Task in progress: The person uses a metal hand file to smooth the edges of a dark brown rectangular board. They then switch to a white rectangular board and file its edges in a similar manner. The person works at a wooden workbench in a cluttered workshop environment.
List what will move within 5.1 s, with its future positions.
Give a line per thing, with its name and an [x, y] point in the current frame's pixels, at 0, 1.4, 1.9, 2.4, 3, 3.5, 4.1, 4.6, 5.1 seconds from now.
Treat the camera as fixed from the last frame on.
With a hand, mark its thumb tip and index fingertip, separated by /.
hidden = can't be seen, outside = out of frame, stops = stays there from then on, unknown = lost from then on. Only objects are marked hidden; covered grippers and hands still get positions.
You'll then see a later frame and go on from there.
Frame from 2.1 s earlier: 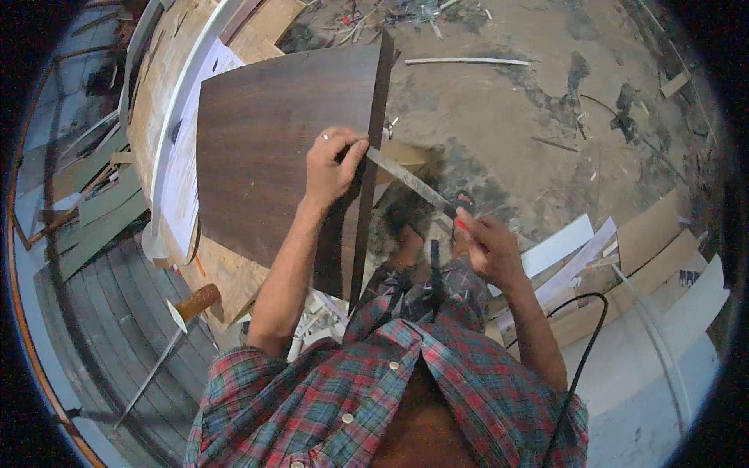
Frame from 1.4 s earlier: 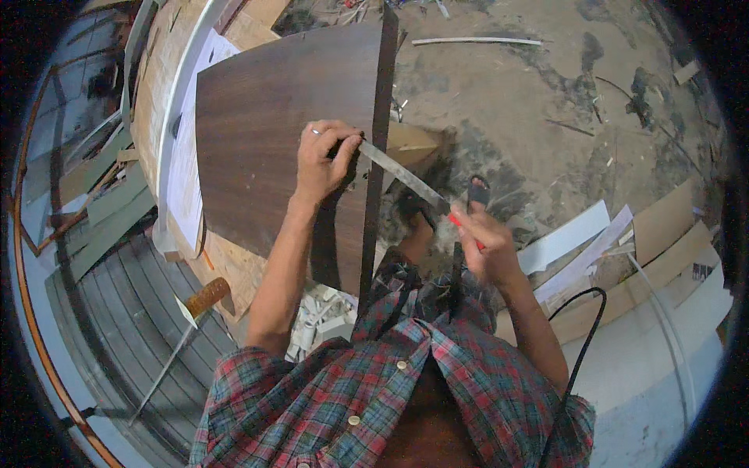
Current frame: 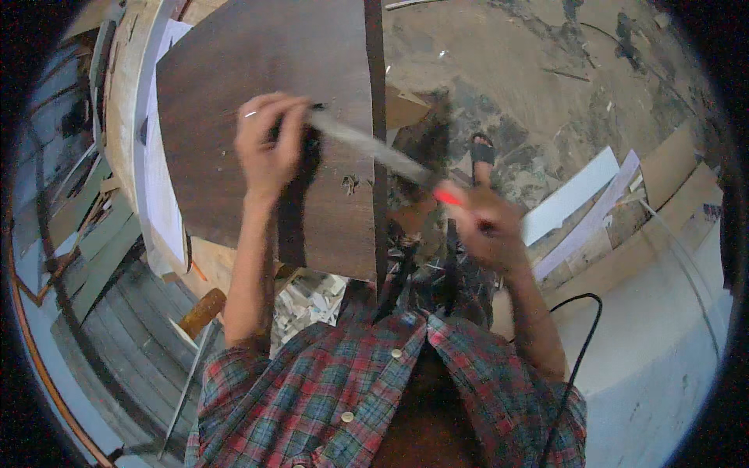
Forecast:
metal hand file with red handle: [392, 158] [358, 239] [404, 253] [392, 272] [410, 272] [484, 227] [474, 229] [447, 159] [445, 89]
left hand: [298, 108]/[300, 101] [279, 201]/[280, 195] [320, 209]/[323, 202] [318, 228]/[318, 225] [332, 227]/[332, 221] [347, 284]/[341, 279] [351, 255]/[353, 259] [371, 230]/[329, 197] [359, 138]/[341, 126]
right hand: [456, 215]/[449, 193] [412, 270]/[403, 257] [462, 289]/[455, 278] [440, 304]/[435, 296] [451, 302]/[448, 296] [512, 289]/[516, 269] [490, 280]/[495, 263] [522, 209]/[492, 192] [525, 83]/[480, 82]

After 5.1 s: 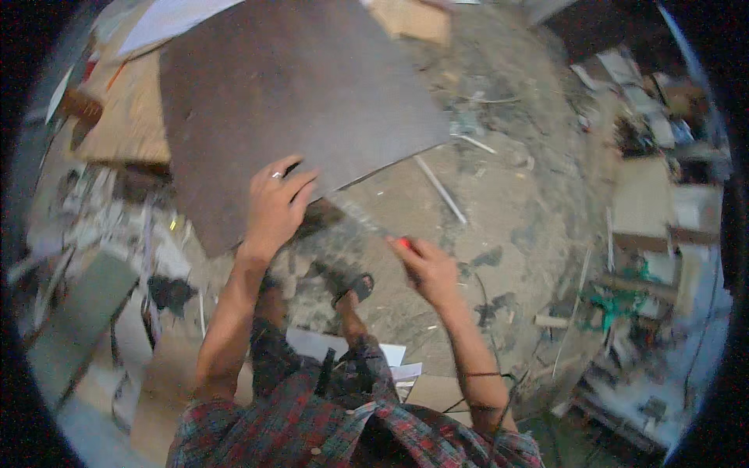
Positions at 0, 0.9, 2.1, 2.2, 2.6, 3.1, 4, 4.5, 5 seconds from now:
metal hand file with red handle: [369, 222] [390, 221] [401, 155] [400, 151] [408, 148] [439, 179] [435, 131] [473, 205] [442, 161]
small dark laminate piece: [291, 167] [302, 188] hidden hidden hidden hidden hidden hidden hidden
left hand: [307, 188]/[310, 171] [323, 195]/[324, 186] [344, 133]/[342, 126] [343, 131]/[341, 123] [351, 120]/[348, 113] [380, 138]/[376, 133] [387, 91]/[382, 79] [435, 100]/[420, 94] [425, 145]/[411, 98]
right hand: [407, 265]/[389, 241] [441, 261]/[419, 240] [451, 200]/[436, 180] [449, 194]/[433, 174] [455, 195]/[442, 179] [476, 210]/[465, 191] [470, 173]/[462, 158] [477, 246]/[475, 234] [466, 214]/[463, 194]

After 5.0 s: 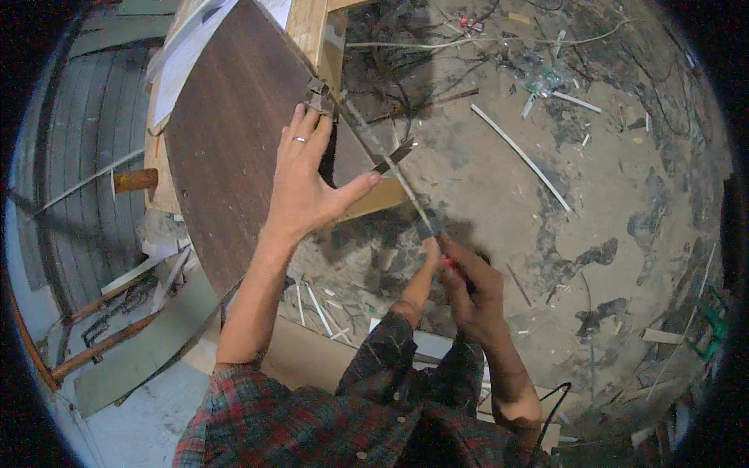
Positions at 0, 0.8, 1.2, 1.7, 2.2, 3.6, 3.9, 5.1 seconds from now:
metal hand file with red handle: [406, 190] [399, 191] [400, 198] [501, 248] [401, 230] [378, 225] [363, 181] [356, 177]
small dark laminate piece: hidden hidden hidden [266, 116] hidden [295, 108] stops
left hand: [365, 177]/[323, 118] [368, 178]/[315, 126] [367, 179]/[315, 128] [290, 133]/[276, 113] [354, 54]/[344, 55] [360, 187]/[264, 98] stops
right hand: [447, 270]/[444, 238] [456, 278]/[448, 248] [454, 280]/[446, 247] [477, 285]/[478, 249] [454, 303]/[447, 275] [439, 305]/[432, 264] [422, 268]/[418, 226] [410, 262]/[402, 225]

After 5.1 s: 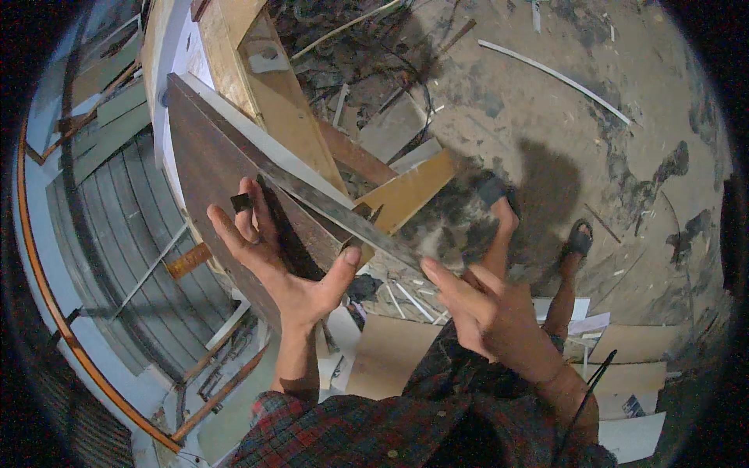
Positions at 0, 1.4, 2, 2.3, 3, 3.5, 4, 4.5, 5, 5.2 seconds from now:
metal hand file with red handle: [357, 225] [374, 233] [370, 230] [347, 181] [400, 188] [533, 215] [688, 349] [690, 316] [686, 270] [649, 257]
small dark laminate piece: [241, 202] hidden hidden [191, 143] [207, 147] hidden hidden hidden hidden hidden
left hand: [360, 248]/[208, 208] [315, 200]/[277, 124] [289, 183]/[236, 124] [230, 165]/[183, 134] [194, 165]/[182, 141] [190, 177]/[183, 157] [413, 141]/[405, 128] [416, 158]/[415, 145] [380, 331]/[377, 318] [326, 310]/[338, 292]
right hand: [455, 297]/[428, 267] [465, 294]/[440, 264] [458, 277]/[432, 254] [443, 240]/[418, 211] [465, 257]/[450, 227] [555, 273]/[551, 254] [672, 374]/[674, 367] [678, 355]/[677, 347] [689, 295]/[688, 285] [657, 291]/[657, 278]

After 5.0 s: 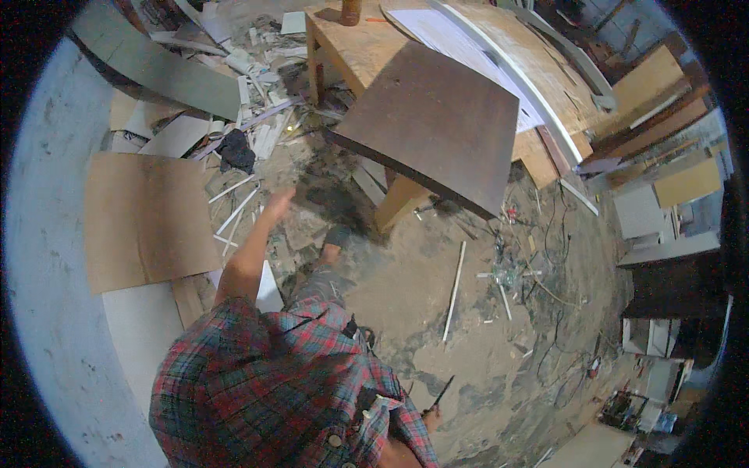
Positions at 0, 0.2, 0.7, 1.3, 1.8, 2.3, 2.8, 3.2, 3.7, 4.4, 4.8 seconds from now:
metal hand file with red handle: [442, 393] [444, 357] [362, 320] [332, 309] [363, 221] [357, 171] [353, 165] [340, 163] [335, 154] [338, 143] [336, 140]
left hand: [298, 196]/[297, 190] [312, 143]/[314, 150] [361, 101]/[373, 118] [371, 111]/[369, 104] [338, 134]/[353, 111] [341, 158]/[355, 135] [333, 127]/[358, 128] [345, 125]/[359, 128] [343, 123]/[355, 128] [345, 120]/[355, 126] [342, 106]/[356, 123]
right hand: [436, 406]/[435, 404] [436, 375]/[435, 373] [356, 338]/[356, 339] [320, 326]/[320, 328] [320, 238]/[324, 243] [329, 190]/[335, 191] [330, 185]/[341, 183] [322, 186]/[336, 173] [316, 189]/[330, 176] [315, 186]/[330, 173] [316, 182]/[328, 173]

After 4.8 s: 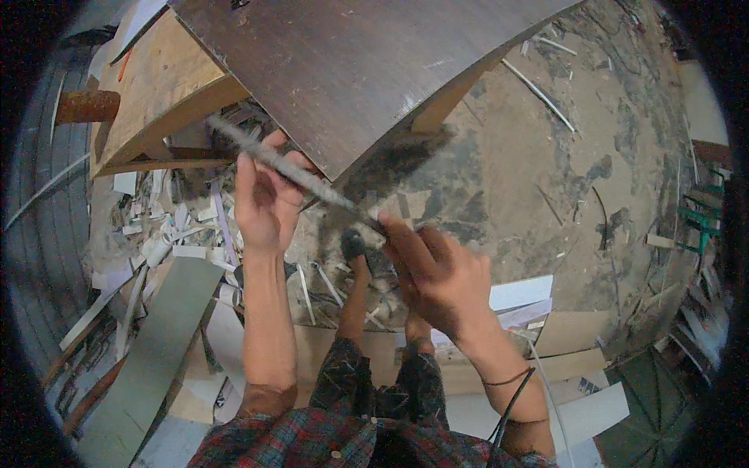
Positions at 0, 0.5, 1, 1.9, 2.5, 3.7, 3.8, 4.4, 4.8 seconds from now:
metal hand file with red handle: [316, 185] [395, 194] [399, 193] [376, 200] [387, 190] [388, 166] [385, 166] [399, 173] [355, 166]
left hand: [238, 156]/[289, 127] [270, 169]/[300, 133] [326, 138]/[334, 149] [296, 136]/[318, 146] [236, 183]/[301, 135] [266, 161]/[327, 119] [271, 154]/[320, 114] [271, 183]/[308, 119] [293, 133]/[309, 127]
right hand: [404, 257]/[395, 228] [443, 264]/[437, 239] [449, 255]/[451, 235] [441, 284]/[409, 240] [441, 277]/[434, 251] [436, 261]/[416, 222] [433, 257]/[410, 218] [448, 277]/[422, 245] [446, 244]/[414, 207]

